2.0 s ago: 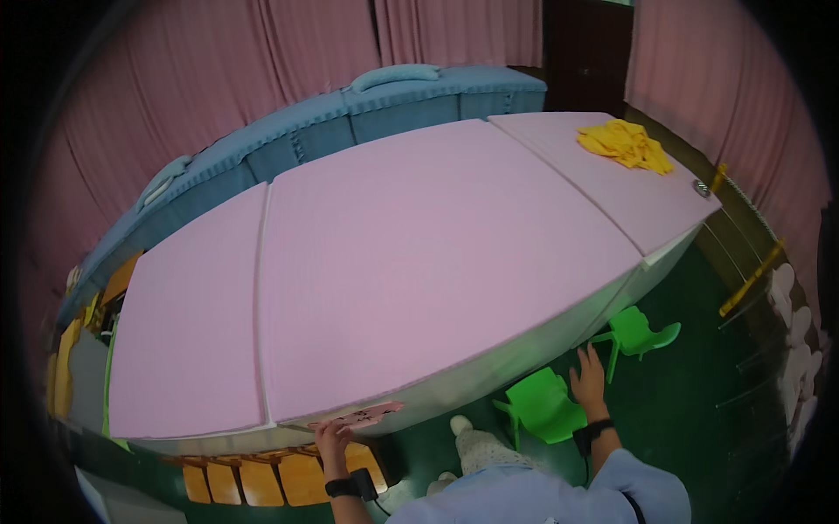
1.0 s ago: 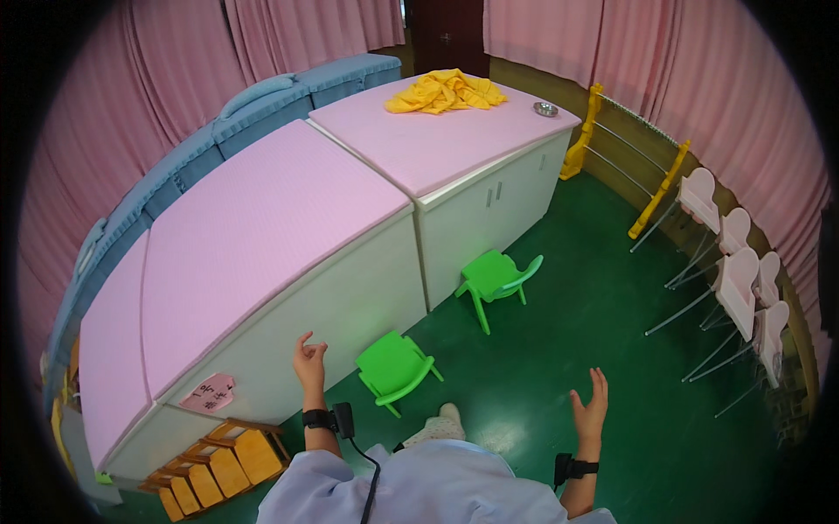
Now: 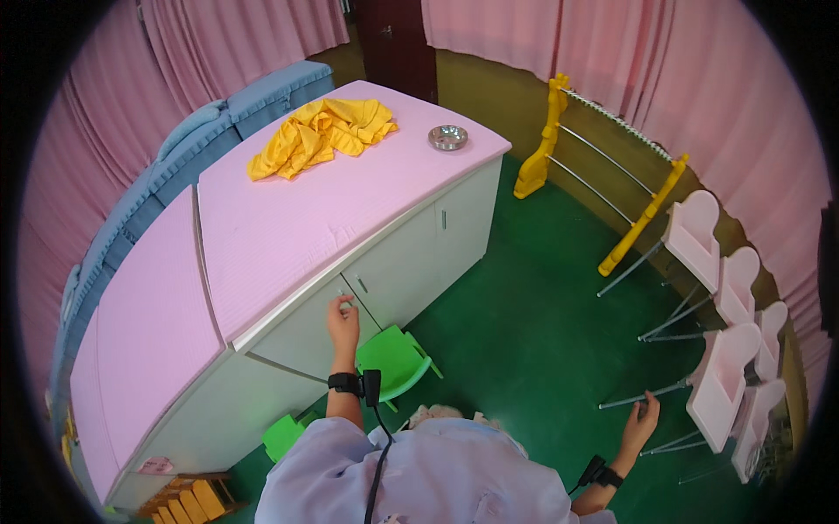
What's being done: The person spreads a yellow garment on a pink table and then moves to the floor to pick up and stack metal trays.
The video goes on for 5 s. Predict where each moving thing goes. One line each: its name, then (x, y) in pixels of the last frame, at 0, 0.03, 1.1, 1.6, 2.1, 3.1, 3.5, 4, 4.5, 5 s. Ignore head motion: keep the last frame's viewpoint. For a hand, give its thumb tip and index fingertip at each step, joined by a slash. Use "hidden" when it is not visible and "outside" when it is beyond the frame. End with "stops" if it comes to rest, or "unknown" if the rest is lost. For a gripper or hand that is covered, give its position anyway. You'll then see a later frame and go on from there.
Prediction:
yellow ruffled cloth: (323, 135) (323, 135) (323, 135) (329, 135) (326, 148) (338, 247) (356, 258) (359, 260) (347, 253) (300, 273)
left hand: (352, 308)/(349, 298) (350, 303)/(348, 293) (352, 130)/(351, 127) (365, 130)/(360, 133) (358, 152)/(350, 159) (245, 275)/(244, 267) (415, 398)/(416, 391) (439, 366)/(419, 372) (444, 481)/(433, 482) outside
right hand: (637, 406)/(647, 392) (638, 391)/(646, 378) (543, 154)/(539, 148) (537, 135)/(533, 133) (519, 140)/(516, 139) (432, 152)/(422, 151) (369, 202)/(368, 202) (370, 224)/(382, 245) (358, 175)/(369, 178) (274, 222)/(252, 197)

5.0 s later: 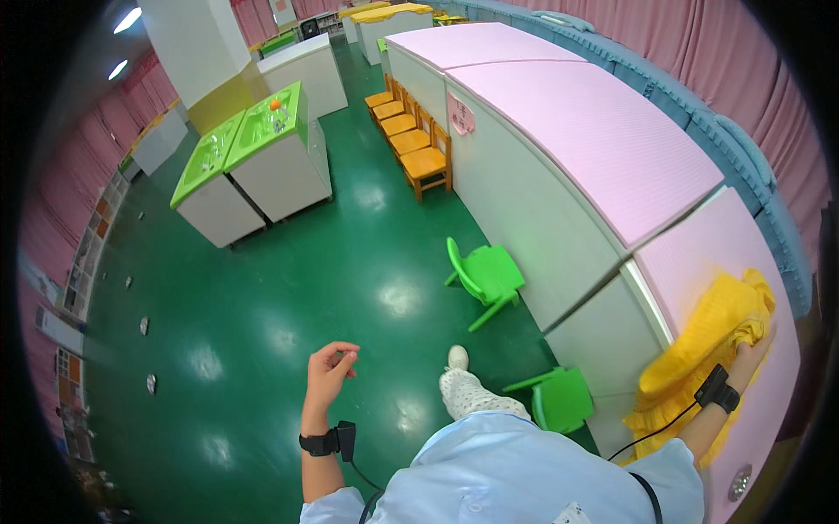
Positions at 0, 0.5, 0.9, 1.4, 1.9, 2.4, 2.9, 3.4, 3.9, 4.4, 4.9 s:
yellow ruffled cloth: (695, 360) (679, 275) (611, 226) (576, 100) (481, 78) (497, 96) (535, 127) (585, 160) (586, 156) (564, 94) (563, 154)
left hand: (351, 360)/(354, 356) (302, 212)/(305, 212) (307, 156)/(310, 157) (348, 116)/(349, 117) (420, 80)/(423, 79) (456, 74)/(457, 73) (473, 83)/(480, 79) (538, 112)/(555, 95) (569, 88)/(570, 88) (546, 56)/(547, 54) (489, 89)/(497, 80)
right hand: (746, 343)/(766, 315) (685, 184)/(695, 160) (643, 122)/(653, 107) (559, 55)/(555, 54) (439, 90)/(442, 86) (443, 148)/(452, 148) (491, 219)/(502, 226) (563, 253)/(581, 274) (569, 293)/(572, 303) (646, 144)/(664, 147) (574, 229)/(565, 253)

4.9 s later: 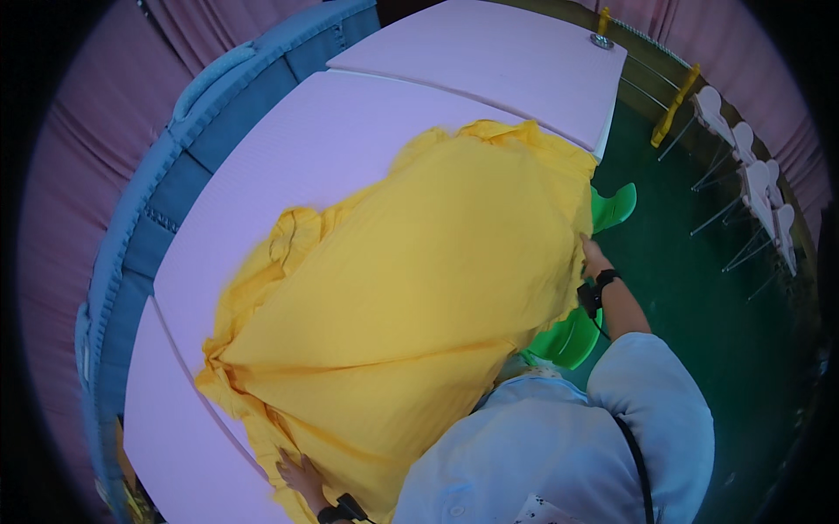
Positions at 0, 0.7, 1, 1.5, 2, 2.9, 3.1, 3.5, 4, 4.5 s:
yellow ruffled cloth: (400, 301) (429, 263) (436, 261) (433, 265) (442, 249) (445, 247) (448, 250) (438, 273) (410, 309) (366, 339)
left hand: (308, 463)/(282, 455) (391, 304)/(379, 308) (401, 302)/(396, 311) (449, 286)/(441, 294) (369, 174)/(366, 186) (462, 259)/(456, 263) (430, 300)/(424, 307) (366, 426)/(367, 435) (369, 515)/(379, 515) (352, 515)/(359, 513)
right hand: (573, 234)/(573, 242) (575, 209)/(571, 204) (580, 212)/(578, 202) (596, 161)/(592, 163) (564, 113)/(564, 100) (589, 204)/(590, 207) (590, 178)/(594, 170) (587, 203)/(591, 198) (540, 256)/(541, 267) (505, 305)/(510, 314)

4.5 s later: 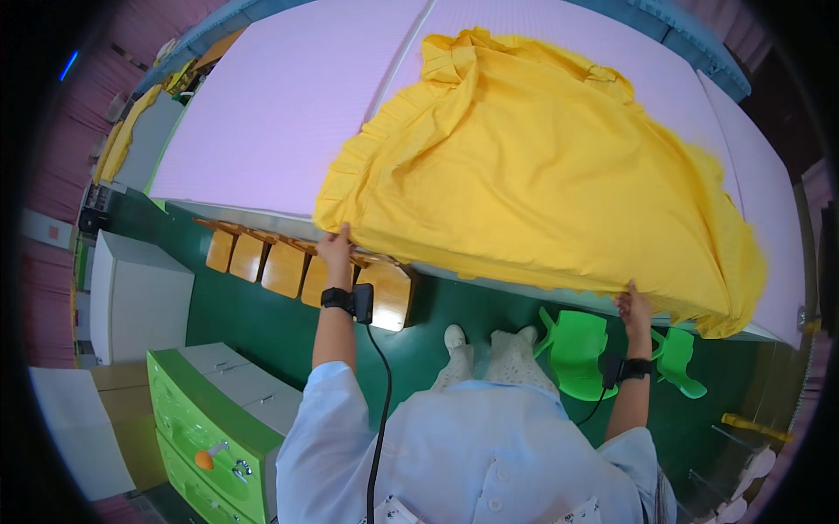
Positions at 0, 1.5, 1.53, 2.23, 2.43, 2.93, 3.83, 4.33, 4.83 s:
yellow ruffled cloth: (531, 177) (687, 210) stops
left hand: (345, 224)/(346, 232) (684, 357)/(682, 355) (692, 361)/(690, 359) (763, 387)/(763, 387) (779, 374)/(779, 374) (797, 327)/(797, 326) (790, 277)/(790, 268) (785, 208)/(783, 203) (776, 182)/(776, 175)
right hand: (633, 280)/(622, 291) outside outside (676, 523)/outside (720, 498)/(719, 499) (765, 439)/(765, 440) (810, 304)/(810, 303) (806, 261)/(805, 261) (793, 188)/(792, 188)

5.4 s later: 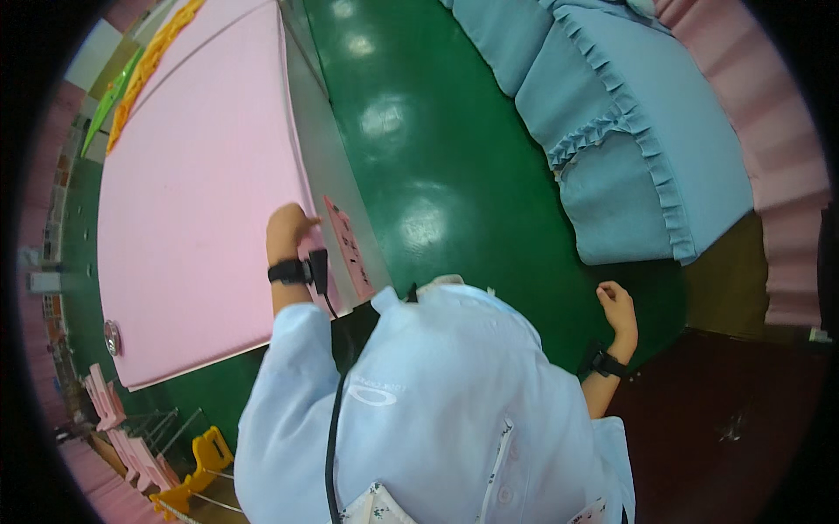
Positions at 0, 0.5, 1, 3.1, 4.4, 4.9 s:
yellow ruffled cloth: (148, 65) hidden hidden (155, 94) (238, 69) (246, 67)
left hand: (317, 220)/(298, 233) (275, 54)/(267, 59) (232, 57)/(225, 62) (222, 166)/(187, 185) (215, 116)/(212, 131) (269, 145)/(276, 157)
right hand: (601, 291)/(603, 287) (612, 101)/(612, 104) outside (163, 90)/(157, 94) (213, 72)/(213, 73) outside/(281, 3)

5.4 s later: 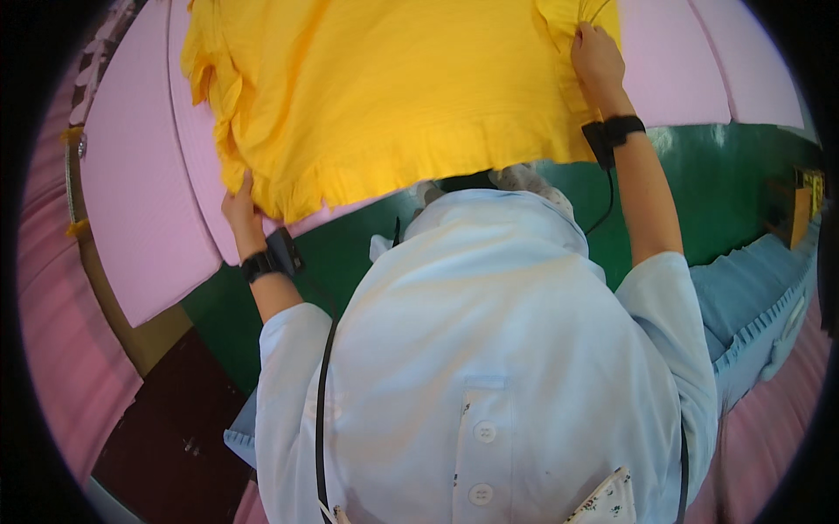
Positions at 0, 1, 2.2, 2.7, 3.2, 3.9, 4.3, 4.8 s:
yellow ruffled cloth: (400, 92) (461, 74) (424, 84) (375, 61) (313, 77) (297, 80) (261, 129) (267, 143)
left hand: (237, 198)/(235, 199) (283, 238)/(283, 235) (330, 277)/(335, 276) (275, 331)/(275, 326) (172, 211)/(167, 206) (147, 140)/(164, 130) (163, 272)/(167, 264) (183, 275)/(185, 266)
right hand: (584, 51)/(594, 39) (708, 81)/(702, 83) (626, 63)/(643, 50) (432, 66)/(438, 28) (433, 62)/(431, 33) (472, 65)/(487, 45) (271, 176)/(257, 163) (239, 232)/(223, 231)

